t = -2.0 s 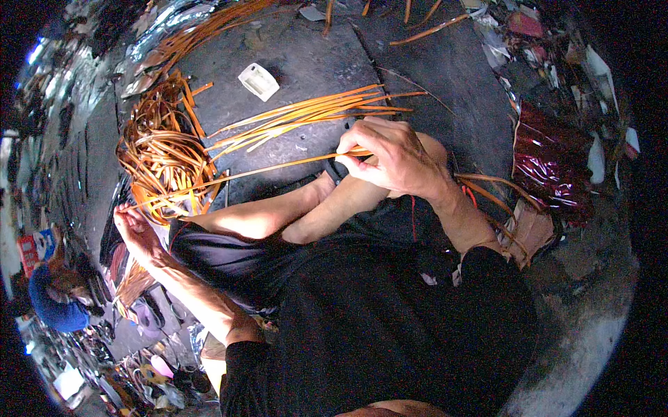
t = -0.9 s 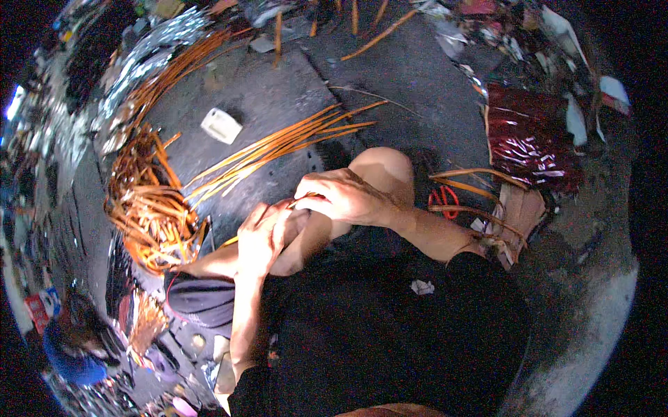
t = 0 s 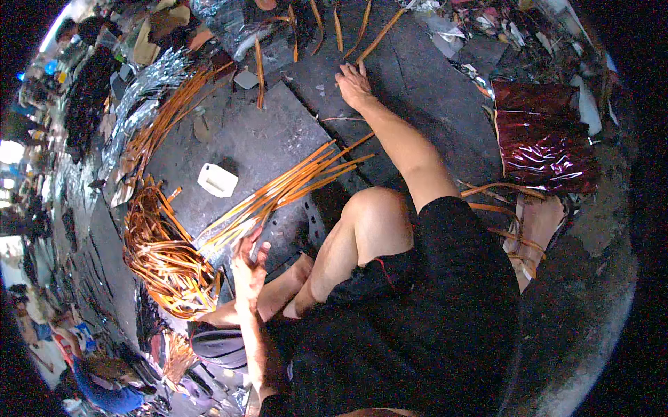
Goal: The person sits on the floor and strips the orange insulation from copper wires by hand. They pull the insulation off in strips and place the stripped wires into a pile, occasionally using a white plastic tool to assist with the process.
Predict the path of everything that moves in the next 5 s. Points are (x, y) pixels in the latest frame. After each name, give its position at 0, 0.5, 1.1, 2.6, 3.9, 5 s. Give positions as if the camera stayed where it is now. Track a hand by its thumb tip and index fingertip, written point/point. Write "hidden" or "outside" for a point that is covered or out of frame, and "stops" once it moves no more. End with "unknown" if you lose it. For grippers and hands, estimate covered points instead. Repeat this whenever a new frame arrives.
orange strip: (266, 228) (252, 251) stops
orange strip: (381, 36) (326, 157) (302, 223) (292, 254) (241, 282) hidden
left hand: (267, 246)/(260, 233) (279, 177)/(285, 176) (175, 277)/(181, 272) (186, 302)/(188, 294) (136, 318)/(137, 309) (161, 287)/(155, 281)
right hand: (339, 81)/(335, 74) (313, 178)/(301, 158) (418, 202)/(416, 197) (266, 291)/(259, 289) (326, 265)/(319, 265) (337, 158)/(327, 150)

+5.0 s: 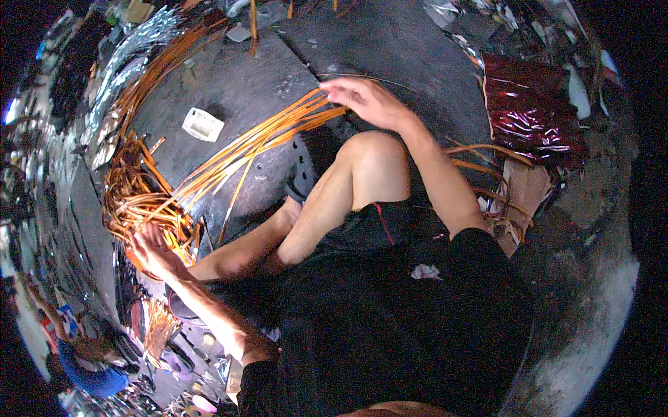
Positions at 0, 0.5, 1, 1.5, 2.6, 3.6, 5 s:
orange strip: outside outside outside outside (248, 157) (201, 221) hidden
left hand: (137, 235)/(132, 231) (174, 203)/(172, 193) (179, 207)/(178, 198) (192, 186)/(193, 179) (181, 198)/(188, 183) (99, 291)/(99, 284) (173, 204)/(171, 198)
right hand: (333, 94)/(324, 88) (433, 123)/(435, 122) (349, 35)/(352, 18) (344, 13)/(344, 11) (211, 195)/(208, 180) (277, 199)/(271, 199) (347, 15)/(337, 5)

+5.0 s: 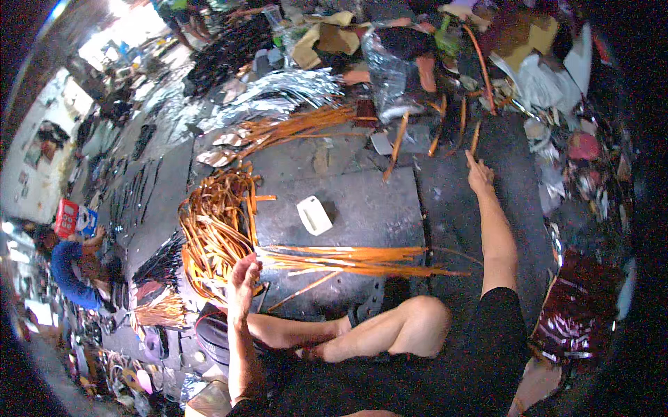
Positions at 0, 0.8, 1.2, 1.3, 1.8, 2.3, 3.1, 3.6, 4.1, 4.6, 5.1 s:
orange strip: (475, 139) (500, 191) (372, 310) (364, 316) (318, 314) (283, 314) (254, 307) (265, 306) (289, 292) hidden hidden
left hand: (256, 265)/(256, 257) (361, 284)/(369, 265) (365, 303)/(369, 297) (352, 302)/(355, 297) (300, 306)/(306, 297) (264, 304)/(272, 298) (159, 287)/(163, 281) (148, 278)/(151, 274) (161, 259)/(165, 255) (239, 257)/(236, 244) (237, 270)/(238, 263)
right hand: (473, 170)/(469, 155) (470, 234)/(467, 229) (369, 313)/(370, 294) (358, 317)/(363, 300) (316, 311)/(320, 300) (286, 313)/(289, 308) (322, 323)/(322, 319) (345, 323)/(346, 318) (386, 316)/(392, 312) (452, 203)/(459, 193) (457, 152)/(456, 147)

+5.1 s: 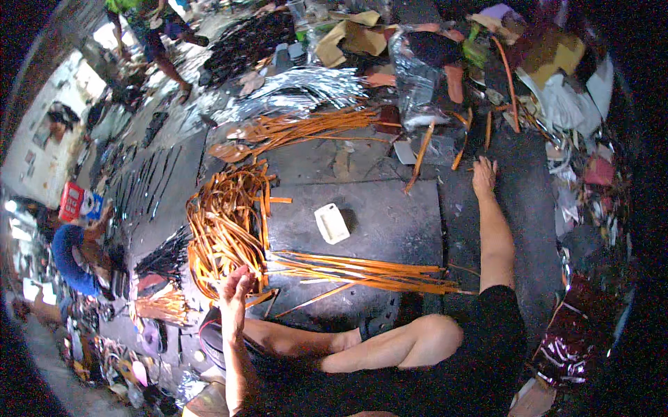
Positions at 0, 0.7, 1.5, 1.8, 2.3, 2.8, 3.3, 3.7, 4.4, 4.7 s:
orange strip: (487, 132) (404, 271) (327, 303) (315, 303) (287, 300) (287, 305) (297, 299) hidden hidden hidden
orange strip: (462, 146) (462, 146) (462, 146) (462, 146) (462, 146) (462, 146) (462, 146) (462, 146) (473, 131) (483, 143)
left hand: (246, 277)/(247, 269) (363, 316)/(371, 298) (279, 337)/(283, 327) (264, 330)/(271, 323) (193, 292)/(199, 290) (166, 271)/(171, 264) (164, 266)/(170, 257) (234, 276)/(228, 260) (224, 288)/(226, 283) (224, 291)/(226, 286)
right hand: (477, 167)/(476, 161) (415, 296)/(412, 285) (290, 351)/(294, 348) (303, 347)/(303, 345) (339, 338)/(339, 335) (367, 342)/(366, 339) (392, 334)/(393, 329) (456, 250)/(460, 237) (462, 163)/(461, 155) (507, 158)/(509, 154)

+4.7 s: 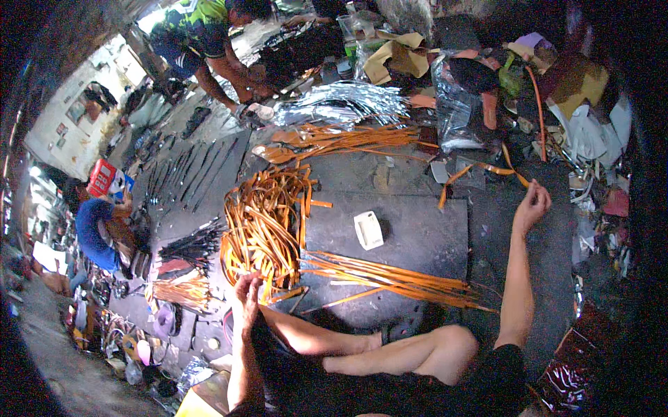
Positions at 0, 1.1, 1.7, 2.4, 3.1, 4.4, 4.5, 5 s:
orange strip: (512, 169) (375, 330) (346, 326) (320, 316) (310, 287) hidden hidden hidden
orange strip: (464, 171) (462, 275) (462, 275) (462, 275) (462, 275) (471, 226) (474, 223) (416, 316)
left hand: (258, 279)/(259, 275) (354, 313)/(364, 302) (285, 289)/(294, 285) (204, 262)/(215, 254) (183, 252)/(190, 247) (287, 281)/(291, 274) (299, 281)/(303, 274) (395, 322)/(399, 310)
right hand: (533, 186)/(536, 182) (370, 328)/(378, 315) (363, 328)/(365, 323) (382, 335)/(386, 331) (411, 340)/(411, 334) (461, 238)/(468, 243) (473, 236)/(479, 239) (432, 316)/(438, 310)

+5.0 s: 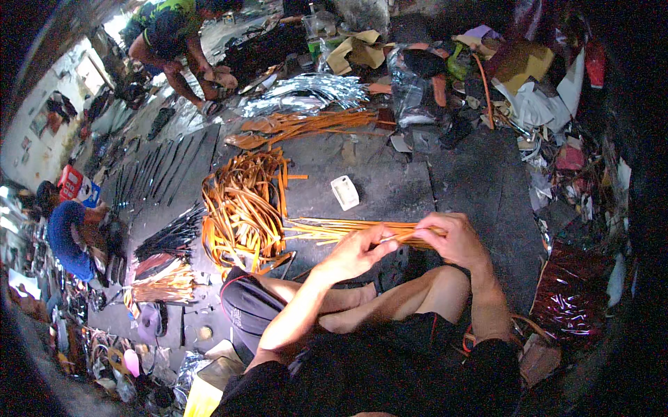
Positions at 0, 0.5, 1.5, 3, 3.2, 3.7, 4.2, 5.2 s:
orange strip: (336, 257) (336, 257) (336, 257) (336, 257) (336, 257) (336, 257) (351, 249) hidden
orange strip: (409, 235) (381, 270) (351, 252) (330, 251) (330, 249) (339, 245) hidden hidden
left hand: (391, 246)/(392, 237) (369, 267)/(371, 262) (329, 242)/(331, 239) (199, 214)/(206, 209) (196, 213)/(202, 208) (213, 213)/(219, 212) (334, 251)/(329, 244) (342, 241)/(337, 238)
right hand: (422, 233)/(425, 229) (400, 261)/(401, 244) (341, 255)/(346, 247) (395, 271)/(398, 264) (402, 269)/(406, 263) (428, 263)/(426, 259) (405, 219)/(405, 209) (385, 251)/(388, 210)

